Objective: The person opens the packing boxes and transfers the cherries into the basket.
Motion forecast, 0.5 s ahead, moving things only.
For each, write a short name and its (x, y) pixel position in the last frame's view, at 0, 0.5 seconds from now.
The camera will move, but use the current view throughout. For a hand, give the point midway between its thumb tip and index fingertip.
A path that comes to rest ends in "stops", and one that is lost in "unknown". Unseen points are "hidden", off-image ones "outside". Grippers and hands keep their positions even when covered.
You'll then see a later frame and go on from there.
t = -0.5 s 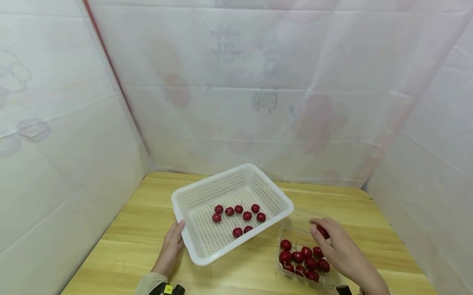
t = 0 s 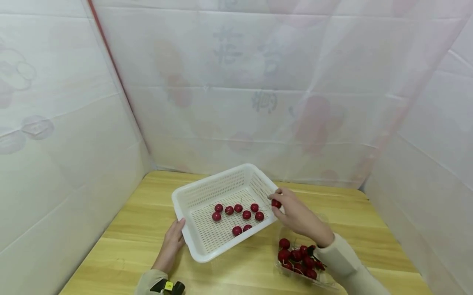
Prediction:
red cherry: (276, 202) (249, 213)
right hand: (273, 206) (245, 214)

